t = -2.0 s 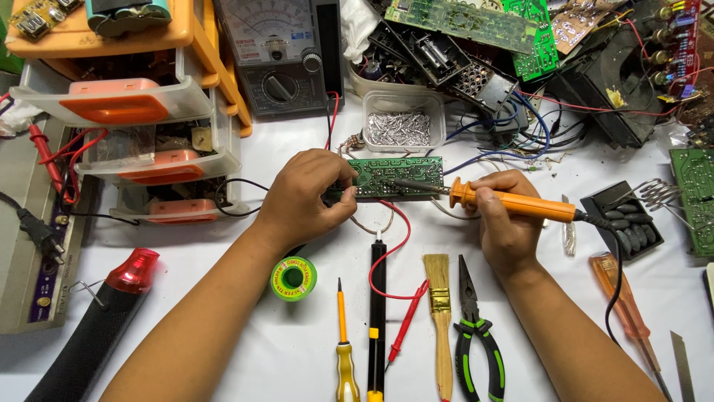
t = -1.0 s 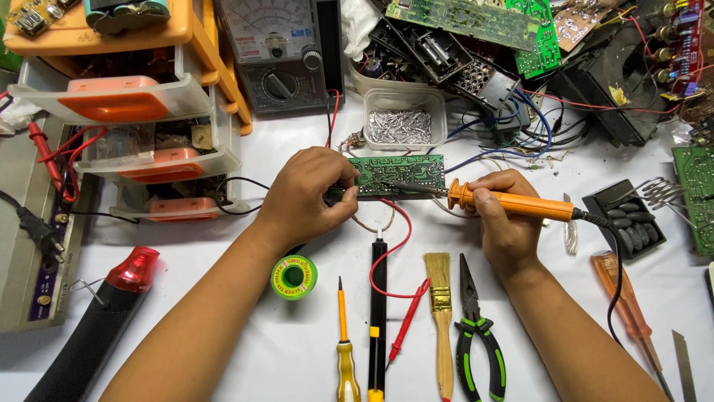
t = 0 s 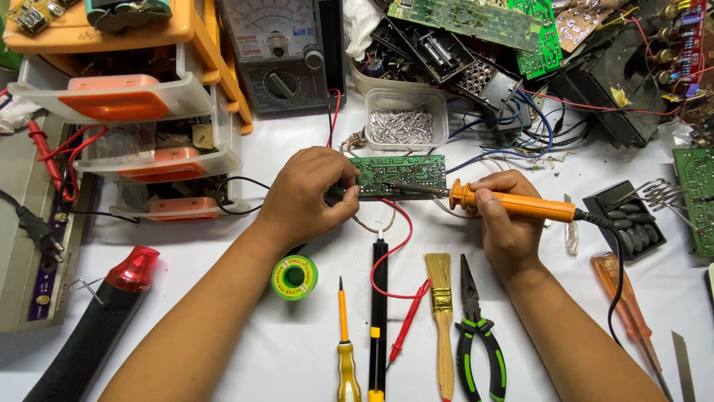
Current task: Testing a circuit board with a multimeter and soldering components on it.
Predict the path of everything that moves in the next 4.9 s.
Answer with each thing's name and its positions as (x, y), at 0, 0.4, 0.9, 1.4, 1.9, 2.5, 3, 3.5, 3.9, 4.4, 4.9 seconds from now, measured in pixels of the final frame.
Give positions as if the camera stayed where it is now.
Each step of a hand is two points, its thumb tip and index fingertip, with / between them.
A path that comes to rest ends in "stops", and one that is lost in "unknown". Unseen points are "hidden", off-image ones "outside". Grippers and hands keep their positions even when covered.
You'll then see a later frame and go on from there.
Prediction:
orange soldering iron: (500, 201) (520, 191) (519, 197) (509, 202) (504, 204) (504, 203) (503, 204) (507, 204) (502, 205) stops
right hand: (485, 191)/(479, 191) (503, 179)/(494, 181) (506, 185)/(497, 187) (494, 190)/(486, 192) (489, 191)/(481, 193) (488, 191)/(480, 193) (488, 190)/(480, 192) (491, 191)/(482, 192) (489, 193)/(482, 193) (488, 193)/(480, 193) (487, 196)/(477, 196)

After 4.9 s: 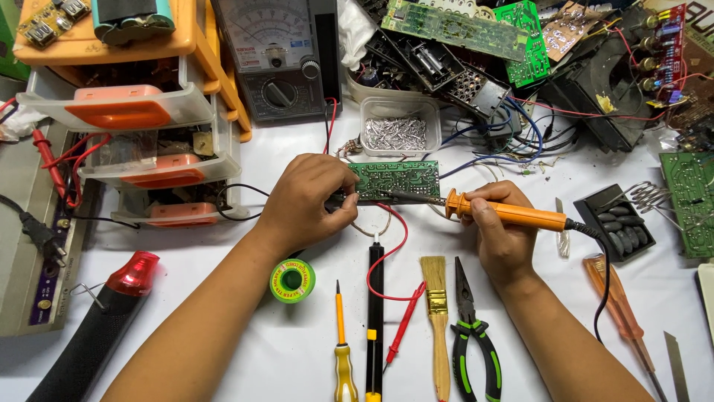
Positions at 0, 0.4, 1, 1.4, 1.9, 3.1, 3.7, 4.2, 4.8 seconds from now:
orange soldering iron: (493, 210) (493, 210) (495, 210) (505, 211) (528, 201) (528, 199) (510, 198) (504, 200) (504, 201)
left hand: (354, 194)/(349, 195) (355, 193)/(350, 195) (355, 193)/(348, 195) (356, 193)/(349, 193) (356, 193)/(353, 193) (363, 170)/(355, 166) (360, 178)/(358, 176) stops
right hand: (479, 199)/(470, 200) (479, 198)/(471, 199) (481, 198)/(472, 199) (490, 197)/(482, 198) (517, 188)/(506, 191) (515, 185)/(504, 188) (497, 186)/(488, 187) (491, 189)/(480, 190) (490, 189)/(481, 189)

